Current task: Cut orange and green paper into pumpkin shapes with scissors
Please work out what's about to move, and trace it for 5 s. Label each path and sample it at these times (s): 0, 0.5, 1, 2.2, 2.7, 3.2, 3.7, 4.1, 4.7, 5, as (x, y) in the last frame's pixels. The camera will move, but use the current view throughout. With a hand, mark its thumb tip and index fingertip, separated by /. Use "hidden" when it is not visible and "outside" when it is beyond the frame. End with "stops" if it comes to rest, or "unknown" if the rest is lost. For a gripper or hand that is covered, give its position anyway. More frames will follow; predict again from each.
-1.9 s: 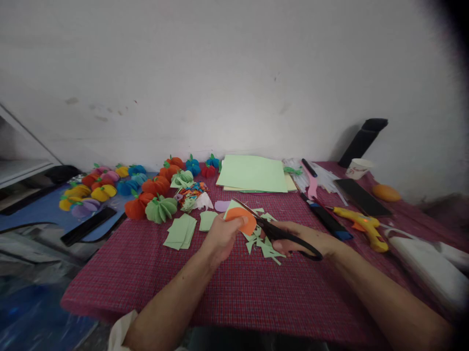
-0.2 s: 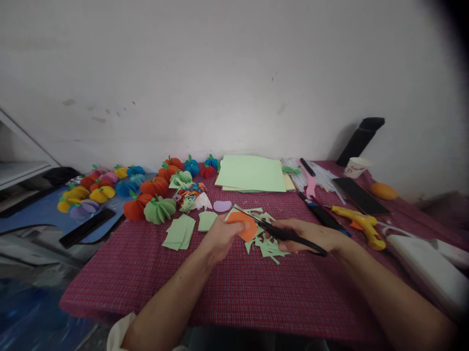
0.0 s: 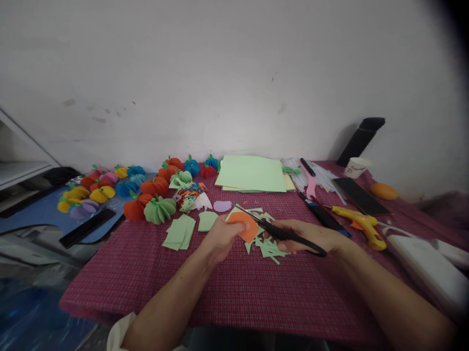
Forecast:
black-handled scissors: (277, 231) (277, 231) (280, 232) (279, 213) (268, 224) (279, 210) (278, 210) (287, 224) (278, 229) (271, 229)
orange paper template: (245, 225) (245, 225) (247, 229) (254, 240) (259, 247) (261, 229) (255, 228) (234, 214) (229, 212) (236, 218)
light green paper piece: (232, 214) (233, 215) (235, 218) (252, 225) (255, 233) (258, 216) (255, 216) (237, 201) (231, 198) (236, 203)
left hand: (251, 226)/(252, 224) (251, 226)/(252, 225) (253, 230)/(254, 228) (256, 244)/(255, 243) (258, 252)/(256, 251) (263, 226)/(263, 221) (257, 222)/(257, 219) (236, 207)/(237, 206) (231, 205)/(231, 203) (238, 211)/(238, 208)
right hand: (279, 248)/(269, 242) (278, 247)/(269, 242) (283, 246)/(272, 242) (269, 236)/(267, 214) (263, 244)/(260, 227) (265, 228)/(271, 211) (267, 226)/(268, 211) (295, 247)/(276, 236) (286, 248)/(273, 242) (275, 247)/(265, 240)

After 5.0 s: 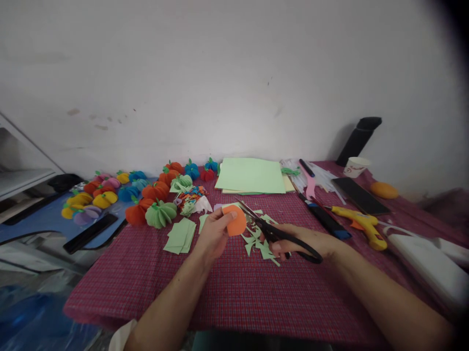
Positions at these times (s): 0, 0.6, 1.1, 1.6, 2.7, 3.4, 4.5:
black-handled scissors: (270, 231) (264, 230) (264, 230) (264, 230) (271, 230) (278, 233) (279, 236)
orange paper template: (234, 220) (236, 222) (237, 222) (237, 222) (237, 225) (240, 229) (242, 237)
left hand: (237, 213)/(237, 211) (239, 216)/(240, 212) (240, 215)/(240, 212) (240, 215)/(240, 212) (241, 219)/(240, 219) (245, 224)/(245, 224) (249, 232)/(248, 230)
right hand: (274, 249)/(264, 242) (267, 247)/(261, 242) (266, 247)/(260, 242) (266, 245)/(262, 243) (275, 246)/(266, 242) (283, 247)/(273, 245) (284, 253)/(272, 247)

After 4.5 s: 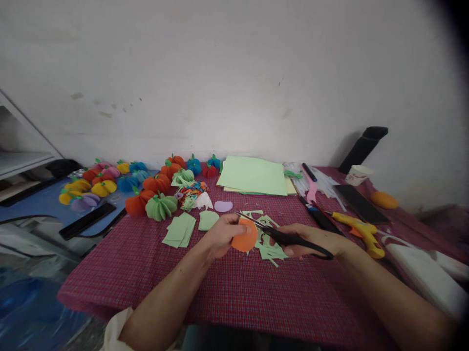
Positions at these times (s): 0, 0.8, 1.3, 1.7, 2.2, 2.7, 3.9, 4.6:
black-handled scissors: (281, 237) (282, 238) (281, 237) (279, 236) (281, 237) (284, 237) (273, 232) (268, 234)
orange paper template: (245, 235) (245, 236) (245, 236) (245, 235) (246, 236) (246, 238) (241, 218) (241, 221)
left hand: (252, 230)/(251, 229) (253, 232)/(253, 231) (252, 232)/(252, 230) (252, 231)/(250, 229) (253, 232)/(254, 232) (254, 235)/(254, 234) (243, 212)/(240, 210) (243, 213)/(241, 214)
right hand: (286, 254)/(273, 247) (288, 253)/(275, 248) (287, 254)/(274, 249) (286, 255)/(273, 248) (288, 253)/(276, 249) (289, 253)/(277, 247) (275, 247)/(262, 239) (267, 246)/(259, 243)

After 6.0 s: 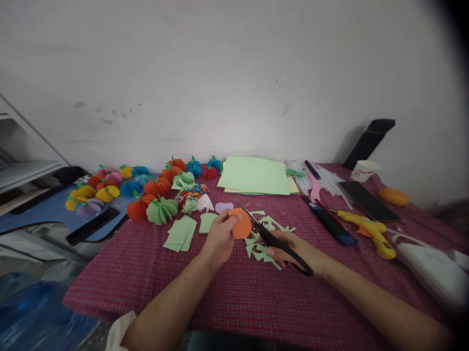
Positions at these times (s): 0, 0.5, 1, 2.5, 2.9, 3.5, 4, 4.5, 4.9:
black-handled scissors: (267, 236) (267, 234) (278, 230) (281, 216) stops
orange paper template: (240, 223) (240, 223) (250, 223) (265, 230) (265, 230) (265, 228) (265, 229) (264, 232) (263, 234)
left hand: (242, 216)/(240, 217) (242, 215)/(241, 216) (245, 215)/(250, 217) (255, 223)/(260, 225) (255, 221)/(262, 225) (257, 224)/(263, 225) (258, 225)/(264, 228) (258, 226)/(258, 233) (264, 231)/(261, 230)
right hand: (267, 251)/(260, 246) (266, 245)/(260, 243) (280, 232)/(278, 226) (270, 230)/(269, 230) (272, 229)/(269, 233) (273, 229)/(271, 233) (271, 231)/(269, 234) (270, 234)/(266, 233) (272, 237)/(262, 225)

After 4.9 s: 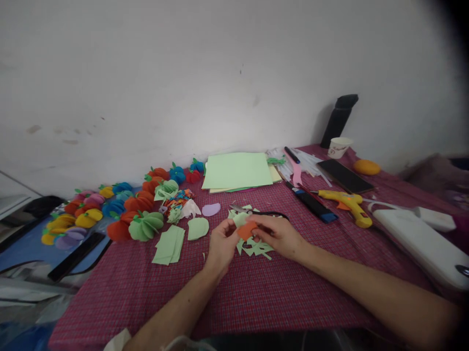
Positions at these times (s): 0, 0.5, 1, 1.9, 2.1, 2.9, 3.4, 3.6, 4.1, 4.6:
orange paper template: (247, 230) (251, 245) (257, 213) (246, 240) (245, 241) (245, 245) (244, 247) (251, 230) (253, 220) (253, 221)
light green paper piece: (240, 220) (228, 216) (186, 209) (198, 228) stops
left hand: (246, 227)/(244, 227) (226, 215)/(226, 215) (181, 207)/(176, 205) (206, 218)/(206, 214) (238, 219)/(239, 208) (259, 243)/(267, 237) (245, 235)/(254, 222) (190, 228)/(192, 221) (169, 248)/(160, 244) (169, 247)/(160, 246)
right hand: (256, 232)/(245, 222) (256, 242)/(248, 246) (264, 212)/(262, 216) (255, 240)/(248, 239) (252, 250)/(246, 246) (252, 254)/(250, 256) (255, 244)/(249, 245) (260, 231)/(253, 228) (260, 219)/(256, 218) (259, 220)/(255, 219)

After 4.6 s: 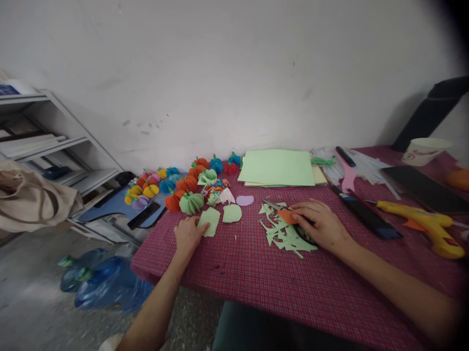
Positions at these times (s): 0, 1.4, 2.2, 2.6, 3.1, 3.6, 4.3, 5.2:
orange paper template: (288, 216) (286, 223) (288, 221) (285, 226) (286, 225) (287, 223) (281, 240) (288, 217)
light green paper rectangle: hidden (222, 210) (286, 205) (286, 212) (286, 210) (284, 210) (274, 225) (280, 209)
light green paper rectangle: hidden hidden hidden hidden (277, 211) (231, 198) (209, 218) (209, 218)
left hand: (208, 223)/(200, 220) (218, 214)/(216, 219) (278, 218)/(280, 226) (275, 216)/(279, 221) (273, 217)/(271, 207) (227, 201)/(220, 193) (258, 227)/(261, 219) (276, 213)/(276, 221)
right hand: (296, 216)/(291, 215) (292, 221)/(286, 221) (293, 218)/(290, 221) (292, 224)/(287, 227) (292, 223)/(289, 227) (292, 222)/(289, 224) (287, 235)/(279, 239) (294, 213)/(293, 218)

